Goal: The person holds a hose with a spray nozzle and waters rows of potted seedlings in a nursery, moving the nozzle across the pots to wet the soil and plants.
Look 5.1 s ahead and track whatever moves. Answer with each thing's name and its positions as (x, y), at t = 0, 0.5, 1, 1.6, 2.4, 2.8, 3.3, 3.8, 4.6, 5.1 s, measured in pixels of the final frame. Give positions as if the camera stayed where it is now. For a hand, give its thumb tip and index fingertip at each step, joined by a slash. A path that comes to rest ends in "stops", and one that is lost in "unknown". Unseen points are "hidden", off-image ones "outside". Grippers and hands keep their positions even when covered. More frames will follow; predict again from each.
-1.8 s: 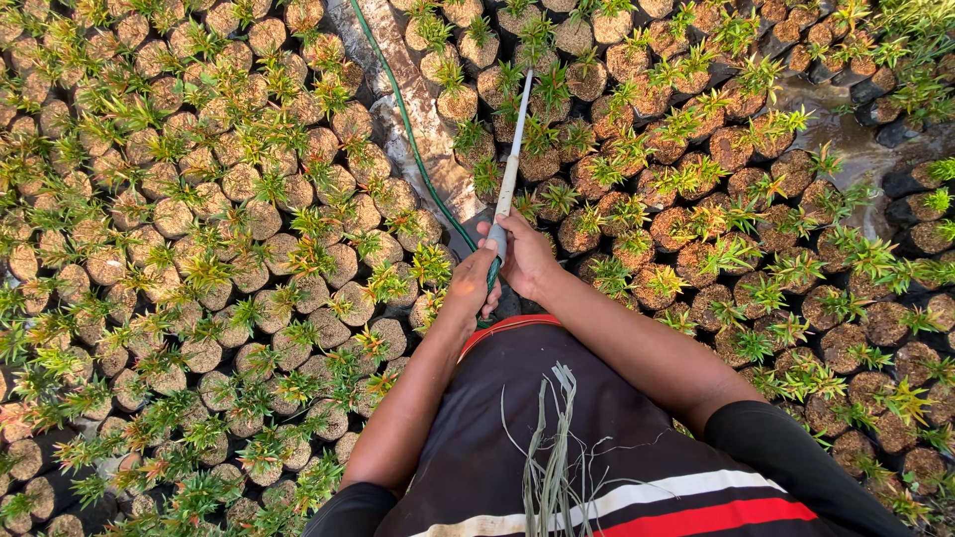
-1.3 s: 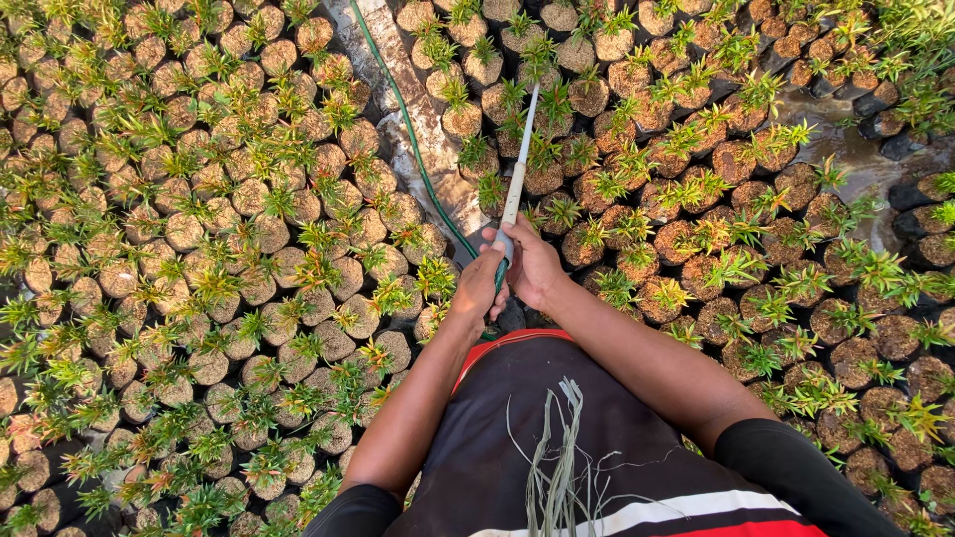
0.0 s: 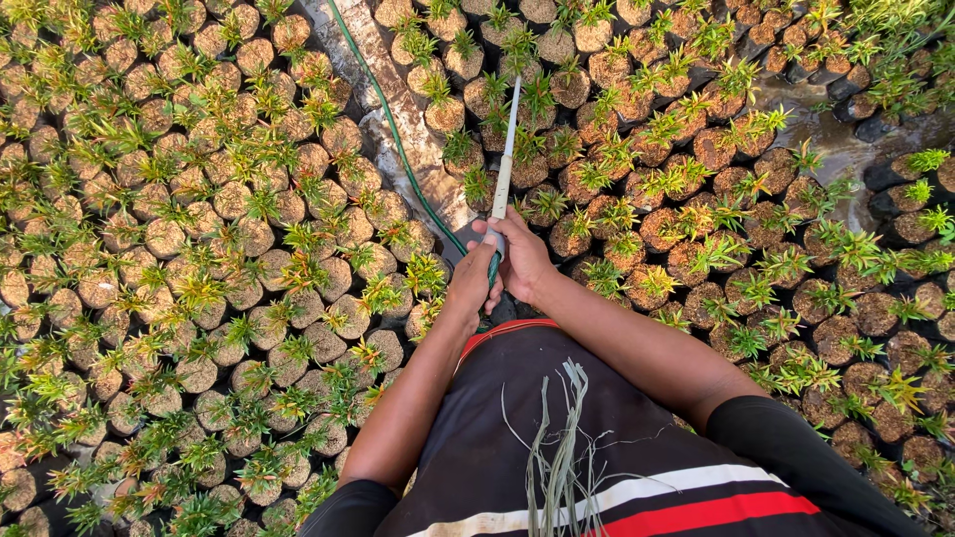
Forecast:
green hose with long white spray nozzle: (504, 173) (504, 176) (504, 176) (499, 177) (500, 177) (502, 175) (523, 161) (532, 158) (527, 143) (549, 128)
left hand: (488, 237)/(498, 267) (489, 240)/(499, 271) (488, 240)/(499, 270) (484, 241)/(495, 272) (486, 243)/(497, 273) (487, 242)/(497, 271) (504, 234)/(515, 259) (507, 239)/(519, 260) (488, 217)/(495, 252) (522, 186)/(530, 224)
right hand: (494, 220)/(494, 205) (494, 222)/(494, 208) (493, 222)/(492, 209) (490, 225)/(496, 206) (492, 225)/(494, 204) (493, 225)/(495, 208) (509, 218)/(519, 196) (516, 219)/(525, 197) (499, 200)/(507, 182) (535, 171)/(533, 155)

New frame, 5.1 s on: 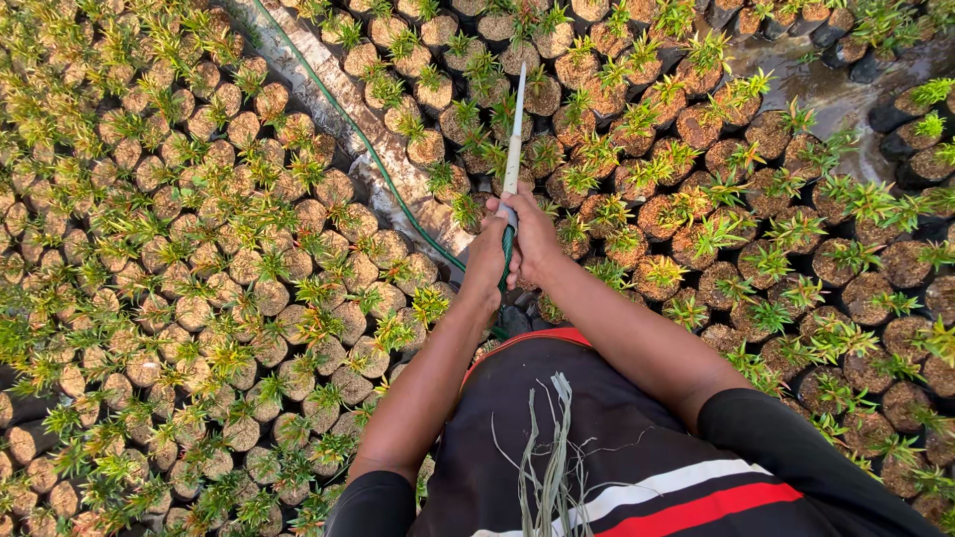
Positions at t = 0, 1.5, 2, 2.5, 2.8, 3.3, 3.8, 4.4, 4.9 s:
green hose with long white spray nozzle: (515, 152) (525, 168) stops
left hand: (499, 213)/(514, 248) (524, 236)/(545, 260) (528, 235)/(546, 264) stops
right hand: (510, 196)/(507, 178) (530, 218)/(542, 200) (533, 219)/(545, 199) (534, 218)/(542, 196) stops

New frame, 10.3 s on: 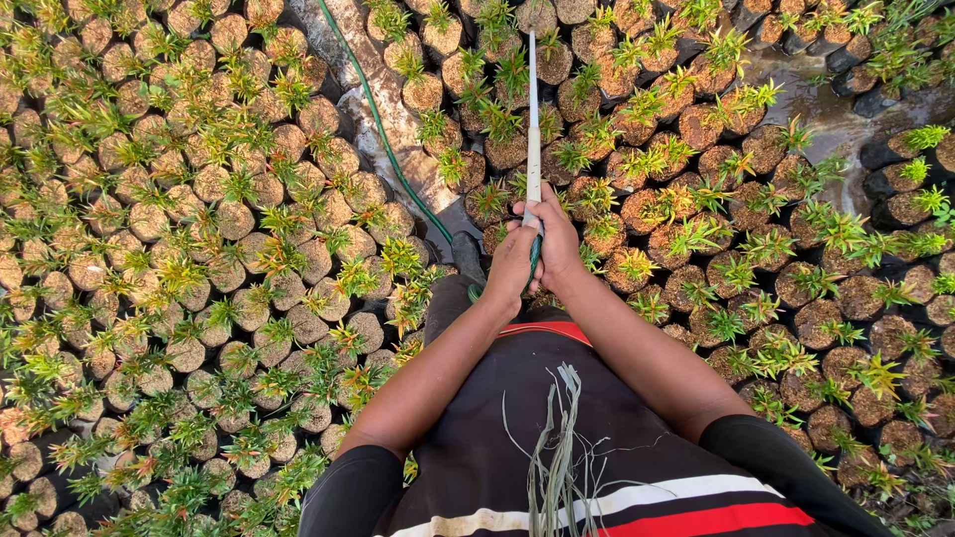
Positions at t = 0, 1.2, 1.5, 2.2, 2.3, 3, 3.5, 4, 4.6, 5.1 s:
green hose with long white spray nozzle: (534, 145) (544, 96) (536, 85) (521, 66) (522, 68) (532, 81) (538, 96) (543, 102) (539, 103) (536, 110)
left hand: (529, 224)/(541, 247) (526, 163)/(532, 198) (519, 146)/(526, 179) (496, 128)/(503, 160) (498, 129)/(503, 164) (510, 148)/(520, 177) (519, 163)/(528, 192) (526, 168)/(534, 200) (516, 180)/(526, 205) (507, 183)/(516, 209)
right hand: (535, 205)/(538, 181) (535, 154)/(547, 136) (528, 139)/(540, 123) (508, 121)/(515, 108) (509, 123)/(522, 108) (521, 138)/(533, 117) (529, 153)/(540, 132) (536, 159)/(545, 137) (527, 167)/(542, 149) (518, 172)/(536, 156)

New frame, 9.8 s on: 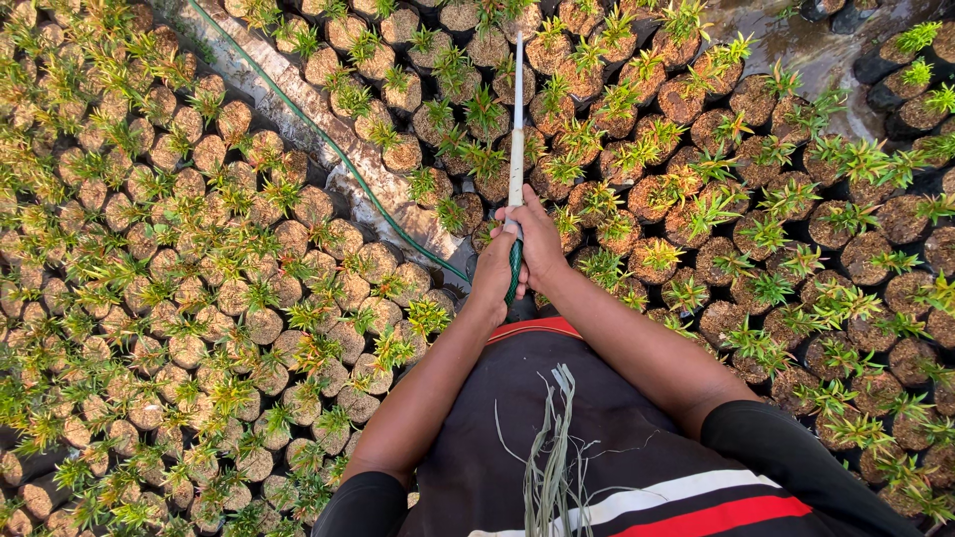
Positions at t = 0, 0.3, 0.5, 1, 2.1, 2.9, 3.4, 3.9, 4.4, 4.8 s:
green hose with long white spray nozzle: (518, 148) (517, 147) (518, 146) (537, 135) (568, 127) (597, 119) stops
left hand: (508, 226)/(523, 251) (507, 227)/(524, 251) (509, 227)/(525, 250) (519, 224)/(533, 244) (567, 218)/(573, 245) (610, 272)/(606, 282) (612, 274)/(606, 287) (611, 273)/(601, 287) stops
right hand: (513, 211)/(529, 187) (514, 211)/(528, 188) (514, 211)/(529, 188) (528, 207)/(542, 179) (572, 195)/(575, 162) (625, 175)/(612, 156) stops

